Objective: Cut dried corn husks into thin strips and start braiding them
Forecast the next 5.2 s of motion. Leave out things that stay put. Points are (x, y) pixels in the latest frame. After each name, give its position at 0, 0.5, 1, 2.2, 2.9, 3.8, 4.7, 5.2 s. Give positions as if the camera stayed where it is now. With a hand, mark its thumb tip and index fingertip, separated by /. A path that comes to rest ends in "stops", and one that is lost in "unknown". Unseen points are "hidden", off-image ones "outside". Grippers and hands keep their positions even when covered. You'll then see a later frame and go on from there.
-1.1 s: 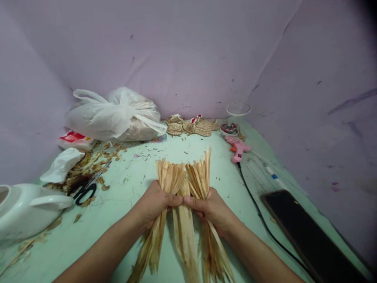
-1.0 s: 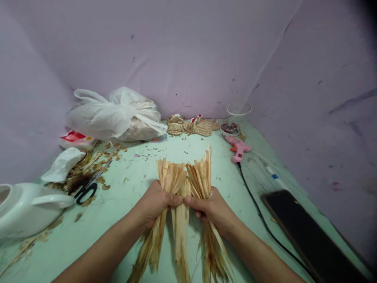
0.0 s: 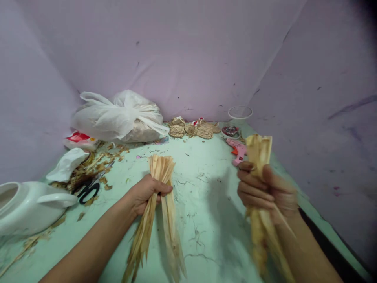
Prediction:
bundle of dried corn husks: (153, 206) (160, 209) (156, 204) (175, 212) (170, 210) (171, 215) (158, 206) (170, 216)
bundle of thin corn husk strips: (260, 200) (210, 211) (208, 210) (211, 209) (210, 208) (205, 213) (269, 201) (209, 213)
left hand: (173, 190)/(164, 188) (180, 189)/(181, 181) (173, 180)/(172, 172) (193, 199)/(191, 185) (189, 197)/(190, 185) (193, 200)/(194, 191) (177, 186)/(173, 180) (193, 201)/(190, 195)
right hand: (255, 166)/(249, 173) (194, 192)/(194, 187) (187, 196)/(196, 198) (193, 187)/(199, 194) (191, 192)/(195, 193) (187, 199)/(197, 206) (254, 167)/(250, 169) (187, 196)/(196, 200)

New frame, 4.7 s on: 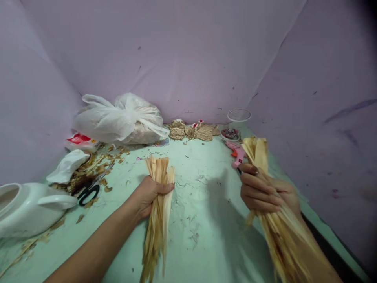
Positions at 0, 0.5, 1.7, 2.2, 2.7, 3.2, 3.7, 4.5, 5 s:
bundle of dried corn husks: (158, 208) (170, 218) (170, 218) (169, 217) (159, 207) (169, 214) (174, 217) (171, 217) (174, 218)
bundle of thin corn husk strips: (268, 203) (209, 215) (209, 216) (204, 214) (242, 202) (216, 204) (206, 218) (208, 215) (209, 215)
left hand: (177, 188)/(173, 182) (193, 204)/(190, 197) (194, 202)/(188, 197) (188, 199)/(186, 199) (178, 187)/(172, 187) (188, 194)/(186, 193) (187, 191)/(189, 190) (192, 202)/(184, 201) (194, 197)/(191, 201)
right hand: (253, 169)/(249, 172) (187, 198)/(196, 202) (188, 200)/(191, 204) (193, 195)/(188, 202) (232, 177)/(225, 177) (206, 180)/(205, 188) (183, 203)/(187, 205) (187, 199)/(188, 203) (188, 198)/(191, 202)

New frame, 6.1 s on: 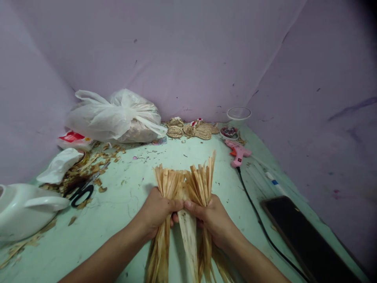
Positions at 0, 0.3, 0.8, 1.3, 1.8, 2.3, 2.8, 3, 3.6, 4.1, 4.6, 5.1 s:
bundle of dried corn husks: (165, 222) (166, 221) (156, 207) (157, 211) (169, 216) (173, 220) (168, 222) (168, 221) (169, 221) (168, 214) (169, 218) (166, 215)
bundle of thin corn husk strips: (204, 219) (202, 218) (220, 208) (213, 210) (212, 214) (209, 215) (210, 217) (208, 217) (207, 217) (208, 212) stops
left hand: (188, 202)/(182, 203) (188, 206)/(184, 203) (173, 184)/(167, 187) (180, 191)/(174, 191) (188, 197)/(189, 197) (195, 202)/(194, 207) (194, 207)/(185, 207) (194, 206)/(184, 207) (189, 209)/(186, 207) (186, 204)/(183, 204) (192, 205)/(188, 205) (188, 199)/(182, 201)
right hand: (182, 202)/(180, 209) (185, 203)/(177, 211) (208, 185)/(205, 188) (204, 198)/(203, 198) (194, 189)/(194, 190) (191, 190)/(196, 201) (191, 192)/(195, 198) (189, 193)/(195, 201) (185, 198)/(186, 207) (187, 198)/(184, 203) (188, 199)/(185, 205) (190, 195)/(182, 198)

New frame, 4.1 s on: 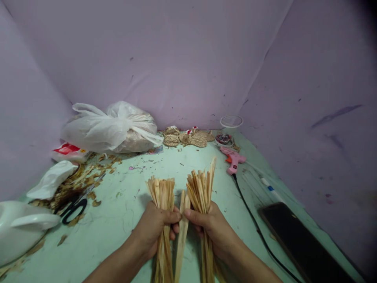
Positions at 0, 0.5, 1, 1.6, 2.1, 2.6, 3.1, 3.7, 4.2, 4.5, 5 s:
bundle of dried corn husks: (164, 228) (165, 231) (162, 229) (154, 225) (115, 206) (147, 225) (163, 234) (136, 216) (138, 220) (161, 236) (167, 231)
bundle of thin corn husk strips: (204, 223) (204, 227) (203, 225) (210, 220) (220, 220) (211, 226) (205, 232) (217, 215) (219, 221) (193, 234) (208, 230)
left hand: (182, 216)/(180, 216) (188, 216)/(185, 217) (184, 211)/(179, 213) (173, 199)/(166, 201) (145, 183)/(138, 183) (178, 206)/(175, 204) (184, 220)/(184, 205) (158, 197)/(154, 191) (167, 203)/(165, 197) (188, 213)/(184, 203) (183, 204)/(186, 200)
right hand: (183, 210)/(180, 215) (184, 210)/(182, 217) (186, 206)/(178, 210) (197, 193)/(199, 196) (200, 194)/(209, 200) (189, 205)/(196, 213) (183, 220)/(190, 220) (206, 199)/(202, 192) (209, 205)/(209, 199) (178, 236)/(174, 220) (188, 214)/(189, 208)

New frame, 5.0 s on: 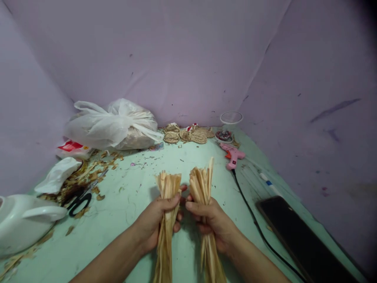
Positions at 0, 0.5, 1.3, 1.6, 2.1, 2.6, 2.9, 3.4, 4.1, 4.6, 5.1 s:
bundle of dried corn husks: (168, 222) (164, 219) (160, 222) (153, 219) (162, 226) (167, 228) (172, 234) (171, 229) stops
bundle of thin corn husk strips: (206, 220) (210, 213) (208, 217) (205, 219) (202, 222) (210, 218) (208, 221) (209, 220) (208, 220) stops
left hand: (182, 197)/(186, 193) (182, 199)/(182, 202) (181, 200)/(175, 202) (179, 199)/(173, 200) (183, 204)/(178, 206) (188, 205)/(184, 205) (199, 224)/(194, 217) (186, 207)/(189, 201) (186, 202)/(184, 196) (186, 204)/(187, 193) (185, 208)/(187, 193)
right hand: (188, 206)/(188, 201) (189, 196)/(194, 202) (190, 192)/(192, 199) (188, 194)/(191, 202) (185, 200)/(180, 205) (193, 191)/(198, 199) (189, 197)/(197, 205) (193, 196)/(196, 201) (187, 201)/(193, 205) (188, 205)/(192, 204) (187, 205)/(191, 204)

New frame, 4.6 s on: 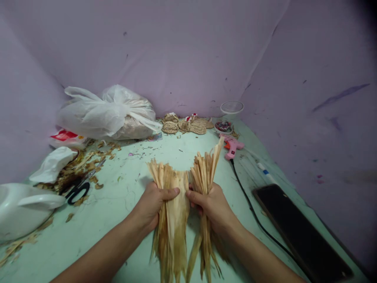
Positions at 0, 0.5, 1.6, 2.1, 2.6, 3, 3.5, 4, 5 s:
bundle of dried corn husks: (167, 214) (167, 214) (163, 207) (154, 206) (160, 209) (172, 212) (166, 213) (167, 216) (162, 212)
bundle of thin corn husk strips: (205, 208) (204, 208) (207, 204) (219, 199) (233, 197) (202, 207) (204, 209) (203, 210) (219, 204)
left hand: (185, 191)/(186, 182) (184, 195)/(186, 181) (180, 191)/(181, 181) (172, 183)/(169, 177) (178, 189)/(173, 183) (189, 192)/(191, 186) (186, 197)/(187, 185) (189, 201)/(191, 188) (183, 194)/(180, 185)
right hand: (186, 192)/(190, 191) (185, 192)/(190, 191) (194, 188)/(191, 184) (215, 180)/(209, 173) (213, 176)/(217, 173) (181, 196)/(187, 191) (185, 194)/(193, 191) (185, 201)/(189, 196) (202, 187)/(204, 182)

